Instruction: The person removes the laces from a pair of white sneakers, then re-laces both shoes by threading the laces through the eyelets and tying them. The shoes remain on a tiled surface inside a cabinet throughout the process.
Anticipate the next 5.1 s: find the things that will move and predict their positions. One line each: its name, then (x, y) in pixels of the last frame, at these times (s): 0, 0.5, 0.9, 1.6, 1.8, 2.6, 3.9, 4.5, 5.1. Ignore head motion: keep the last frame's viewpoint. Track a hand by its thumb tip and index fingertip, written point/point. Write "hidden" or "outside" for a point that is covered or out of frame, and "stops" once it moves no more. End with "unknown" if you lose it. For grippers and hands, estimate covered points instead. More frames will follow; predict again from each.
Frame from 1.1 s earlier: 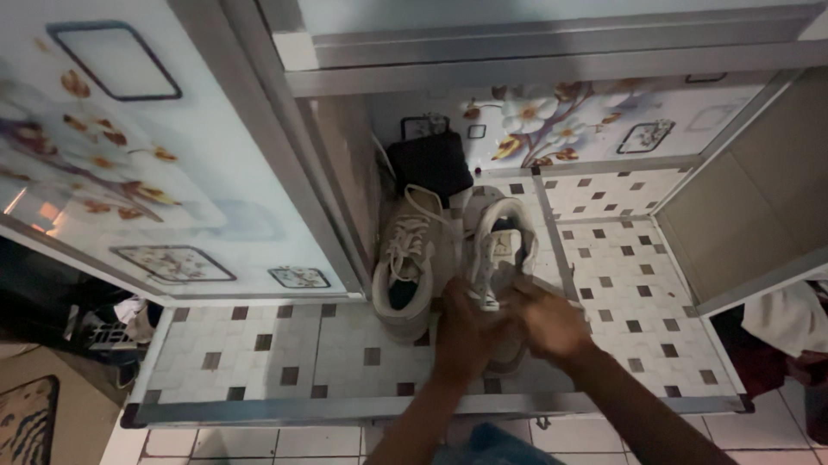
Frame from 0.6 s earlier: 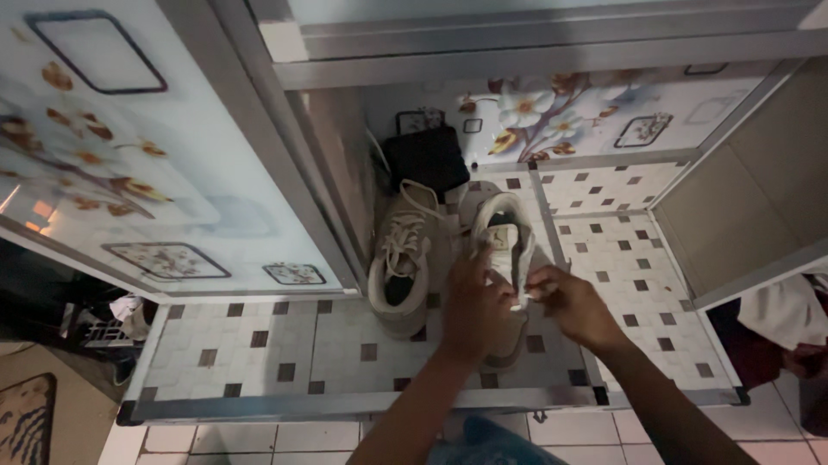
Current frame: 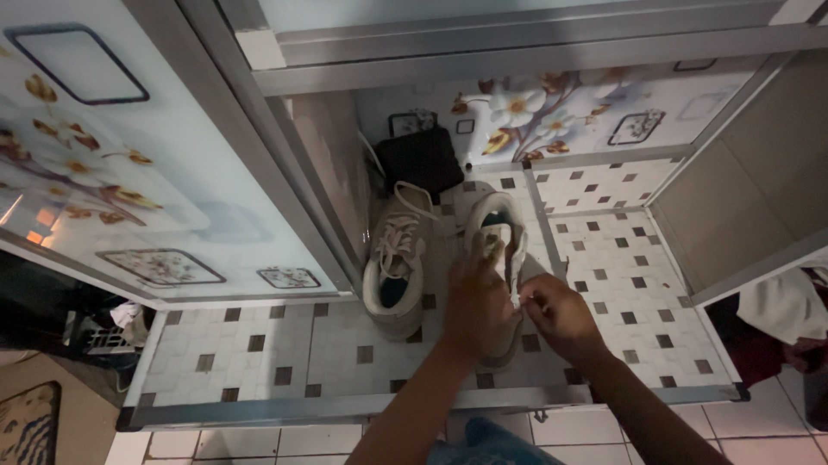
white shoelace: (516, 300) (511, 298) (516, 301) (513, 301) (512, 302) (515, 300) (512, 302) (523, 289) (498, 300)
left hand: (508, 301)/(498, 301) (507, 299)/(500, 301) (509, 297)/(506, 300) (503, 297)/(504, 296) (502, 291)/(505, 293) (508, 303)/(508, 295) (487, 286)/(496, 281) (487, 289)/(493, 267) (464, 260)/(468, 270)
right hand: (523, 302)/(523, 297) (524, 299)/(522, 300) (526, 297)/(527, 306) (528, 299)/(524, 292) (524, 302)/(528, 300) (526, 303)/(526, 290) (524, 296)/(518, 308) (544, 284)/(546, 270) (519, 285)/(535, 264)

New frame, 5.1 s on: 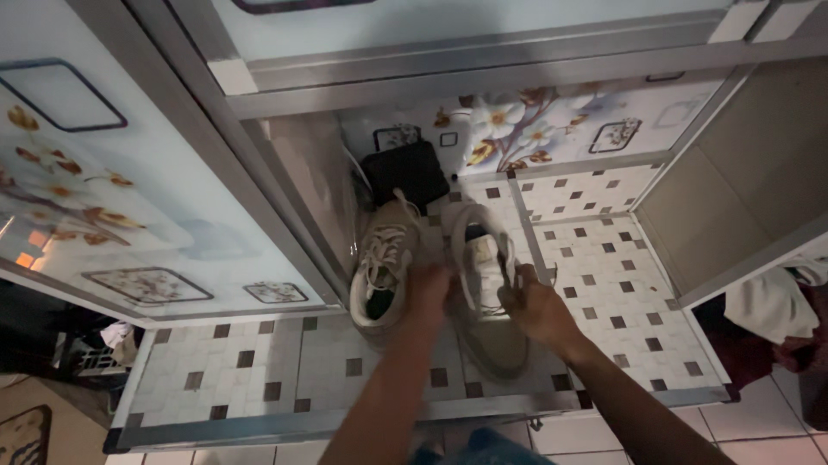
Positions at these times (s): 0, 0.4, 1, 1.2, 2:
white shoelace: (486, 309) (452, 282) (483, 281) (467, 286) (463, 316)
left hand: (453, 270)/(458, 279) (422, 193)/(424, 182) (448, 287)/(457, 264) (441, 300)/(451, 310) (443, 228)/(454, 238)
right hand: (505, 292)/(521, 272) (502, 280)/(523, 259) (538, 207)/(532, 221) (539, 190)/(530, 190) (498, 279)/(485, 281)

